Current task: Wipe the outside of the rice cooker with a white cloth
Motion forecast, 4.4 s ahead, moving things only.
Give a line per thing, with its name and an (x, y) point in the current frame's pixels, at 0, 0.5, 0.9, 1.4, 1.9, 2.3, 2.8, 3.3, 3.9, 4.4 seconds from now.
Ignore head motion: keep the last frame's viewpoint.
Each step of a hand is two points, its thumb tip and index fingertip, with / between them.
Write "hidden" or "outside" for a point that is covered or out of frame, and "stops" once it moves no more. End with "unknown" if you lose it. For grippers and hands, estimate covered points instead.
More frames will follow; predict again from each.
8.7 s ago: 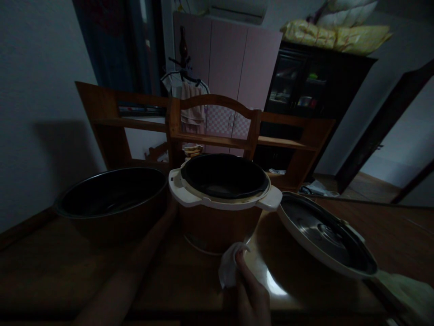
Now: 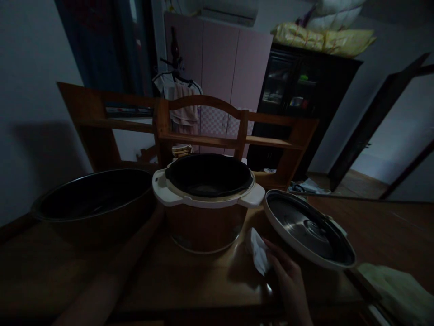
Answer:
white cloth: (258, 251) (253, 255) (254, 258) (254, 259) (255, 261) (256, 263) (257, 264) (266, 215) (252, 221) (247, 225)
right hand: (267, 251)/(261, 242) (264, 254)/(255, 244) (265, 257)/(255, 247) (266, 259)/(255, 248) (266, 262)/(254, 251) (267, 264)/(255, 253) (268, 261)/(257, 250) (281, 230)/(279, 210) (248, 235)/(247, 220) (244, 235)/(249, 213)

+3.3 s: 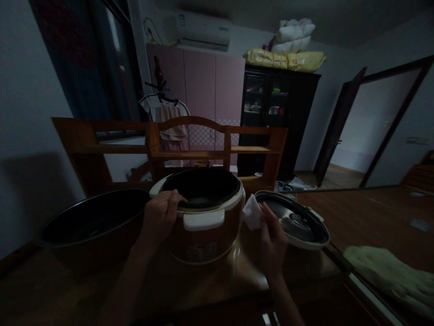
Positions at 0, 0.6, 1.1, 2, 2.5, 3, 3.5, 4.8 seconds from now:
white cloth: (252, 213) (243, 220) (238, 224) (211, 255) (200, 246) (209, 257) (230, 233) (199, 251)
left hand: (177, 194)/(187, 203) (177, 193)/(186, 204) (173, 195)/(188, 204) (175, 195)/(188, 205) (180, 194)/(186, 206) (188, 194)/(187, 206) (182, 193)/(185, 206) (181, 192)/(187, 205)
right hand: (264, 223)/(263, 207) (240, 233)/(239, 221) (237, 233)/(239, 213) (226, 268)/(209, 253) (221, 258)/(200, 241) (225, 272)/(207, 256) (237, 253)/(233, 227) (215, 271)/(201, 248)

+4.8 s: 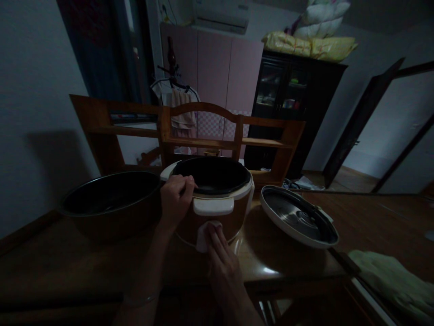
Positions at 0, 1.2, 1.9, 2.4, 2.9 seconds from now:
white cloth: (205, 235) (218, 227) (216, 229) (214, 235) (215, 228)
right hand: (220, 255)/(208, 232) (231, 248)/(224, 224) (230, 251)/(224, 226) (230, 257)/(223, 230) (230, 249)/(224, 222)

